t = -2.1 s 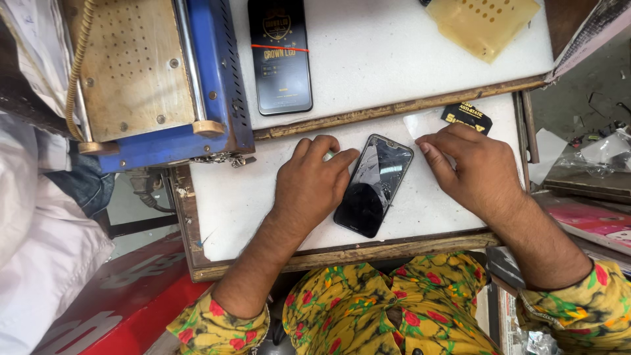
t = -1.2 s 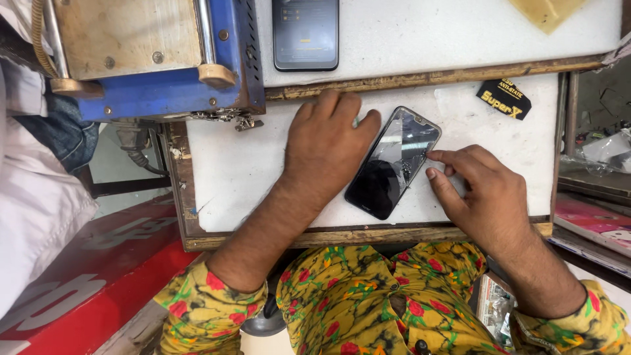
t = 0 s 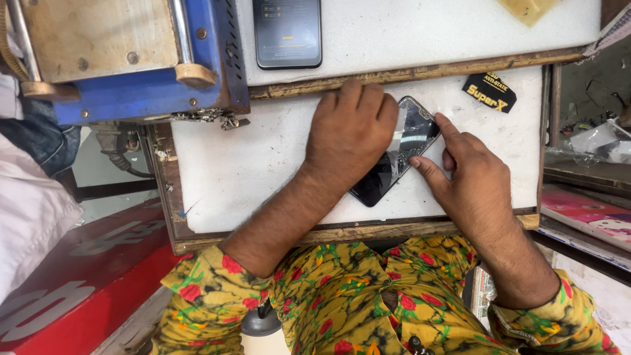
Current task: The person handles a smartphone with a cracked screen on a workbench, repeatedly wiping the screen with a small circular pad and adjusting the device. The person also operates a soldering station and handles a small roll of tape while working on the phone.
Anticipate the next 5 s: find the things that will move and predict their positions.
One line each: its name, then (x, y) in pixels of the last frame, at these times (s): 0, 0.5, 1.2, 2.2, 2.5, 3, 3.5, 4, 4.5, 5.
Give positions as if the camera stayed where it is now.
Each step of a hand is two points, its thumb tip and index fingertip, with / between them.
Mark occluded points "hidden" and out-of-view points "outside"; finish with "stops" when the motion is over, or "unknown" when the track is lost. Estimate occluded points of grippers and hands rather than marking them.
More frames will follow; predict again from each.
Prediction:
left hand: (378, 112)/(373, 102) (372, 133)/(374, 125) (356, 216)/(351, 155) (357, 219)/(353, 166) (358, 217)/(356, 160) (358, 217)/(354, 162) (357, 214)/(354, 162) (357, 213)/(349, 165) (357, 212)/(341, 178) (357, 212)/(342, 178)
right hand: (412, 164)/(440, 115) (412, 169)/(439, 116) (423, 153)/(436, 148) (434, 165)/(462, 163) (442, 167)/(466, 161) (446, 165)/(467, 160) (442, 166)/(462, 164) (442, 162)/(455, 159) (435, 161)/(457, 158) (440, 159)/(451, 155)

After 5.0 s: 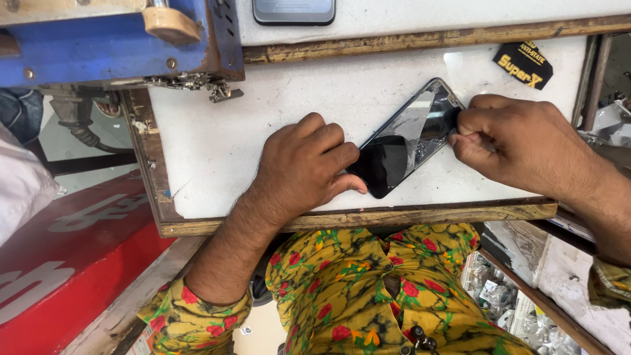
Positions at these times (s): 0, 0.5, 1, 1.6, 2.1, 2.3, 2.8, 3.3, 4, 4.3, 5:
cracked-screen smartphone: (405, 138) (405, 140) (404, 136) (407, 136) (417, 132) (419, 132) (427, 128) (428, 128) (427, 131) (438, 134) (438, 134)
small green and white spool: hidden hidden hidden hidden (314, 160) (314, 160) (314, 160) (314, 160) (314, 160) (333, 162) (355, 149)
left hand: (363, 198)/(348, 159) (363, 198)/(354, 148) (362, 195)/(345, 155) (360, 193)/(348, 152) (393, 194)/(379, 142) (418, 177)/(405, 125) (417, 171)/(403, 122) (418, 171)/(400, 122) (413, 183)/(402, 122) (355, 176)/(349, 143) (396, 116)/(379, 80)
right hand: (458, 142)/(470, 138) (457, 160)/(468, 148) (454, 144)/(466, 135) (505, 119)/(488, 126) (478, 148)/(463, 153) (454, 150)/(458, 149) (459, 175)/(475, 185) (473, 214)/(489, 223) (468, 239)/(480, 246) (554, 204)/(542, 203) (453, 199)/(453, 182)

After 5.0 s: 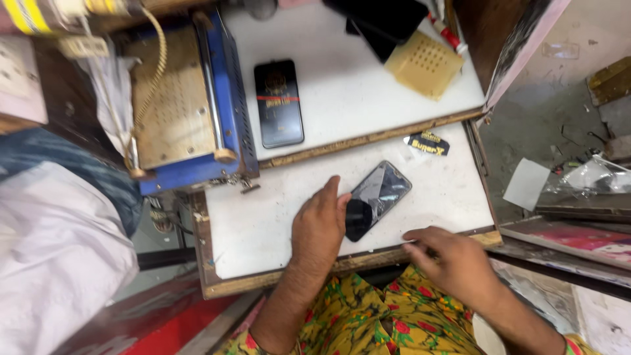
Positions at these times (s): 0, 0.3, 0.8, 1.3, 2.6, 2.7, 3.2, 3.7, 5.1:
cracked-screen smartphone: (376, 200) (376, 200) (368, 210) (265, 197) (134, 82) (146, 85) (146, 65) (139, 55) (141, 50)
small green and white spool: (329, 222) (335, 217) (345, 210) hidden (168, 87) (175, 92) (162, 77) (159, 68) (163, 67)
left hand: (348, 197)/(334, 179) (347, 196)/(339, 176) (359, 214)/(355, 202) (250, 194)/(253, 180) (187, 105)/(161, 80) (190, 105)/(166, 79) (198, 102)/(164, 79) (188, 91)/(159, 66) (188, 92)/(161, 66)
right hand: (414, 253)/(412, 241) (375, 250)/(373, 231) (376, 250)/(373, 235) (332, 239)/(333, 237) (372, 231)/(366, 227) (374, 233)/(368, 229) (372, 232)/(365, 226) (372, 224)/(365, 218) (373, 230)/(366, 222)

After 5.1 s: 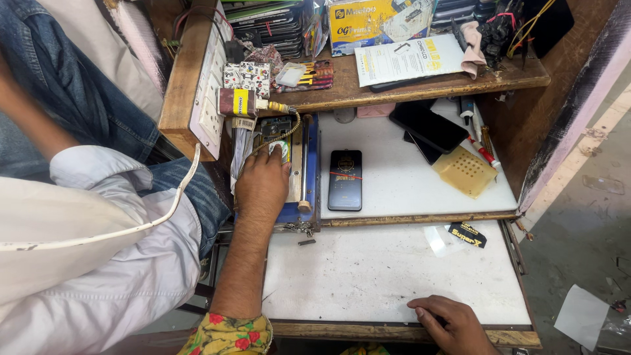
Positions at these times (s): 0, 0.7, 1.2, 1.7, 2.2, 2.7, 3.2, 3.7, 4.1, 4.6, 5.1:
right hand: (420, 313)/(412, 305) outside unknown

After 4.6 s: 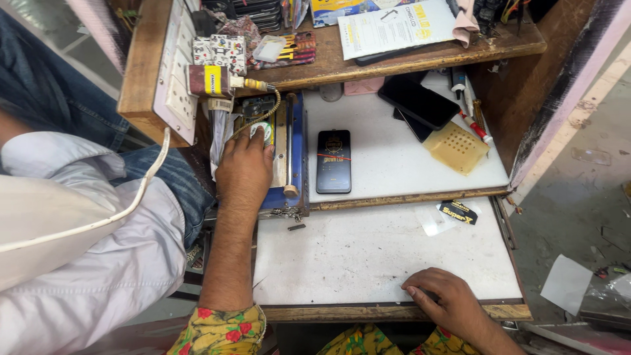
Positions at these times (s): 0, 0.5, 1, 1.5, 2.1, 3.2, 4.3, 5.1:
cracked-screen smartphone: (257, 118) (260, 119) (260, 118) (256, 116) (250, 104) (247, 110) stops
small green and white spool: (260, 131) (262, 131) (263, 131) (260, 128) (255, 116) (252, 123) stops
left hand: (273, 150)/(259, 131) (274, 150)/(261, 132) (275, 149)/(261, 129) (272, 146)/(258, 125) (267, 136)/(252, 114) (265, 141)/(248, 121) stops
right hand: (411, 292)/(407, 286) (411, 293)/(408, 286) (410, 293)/(406, 286) (412, 294)/(410, 289) (403, 275)/(405, 278) (407, 283)/(406, 284) stops

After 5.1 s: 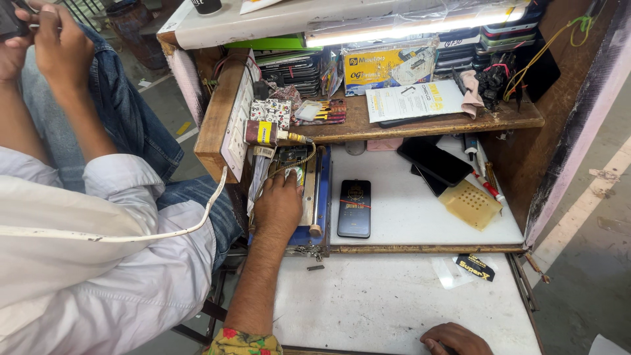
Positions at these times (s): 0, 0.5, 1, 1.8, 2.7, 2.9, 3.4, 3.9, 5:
cracked-screen smartphone: (291, 166) (290, 165) (290, 165) (289, 163) (291, 163) (291, 163) (289, 166) (291, 162) (380, 201)
left hand: (302, 190)/(291, 172) (301, 189)/(290, 172) (301, 189)/(290, 173) (301, 183)/(290, 168) (302, 185)/(291, 169) (302, 186)/(291, 170) (300, 187)/(290, 171) (307, 185)/(291, 169) (361, 230)/(366, 209)
right hand: (427, 338)/(426, 339) (427, 336)/(425, 336) (425, 336)/(424, 337) (427, 339)/(425, 338) (426, 338)/(424, 336) (425, 340)/(423, 339) (426, 343)/(423, 341) (424, 339)/(421, 338) (437, 329)/(428, 319)

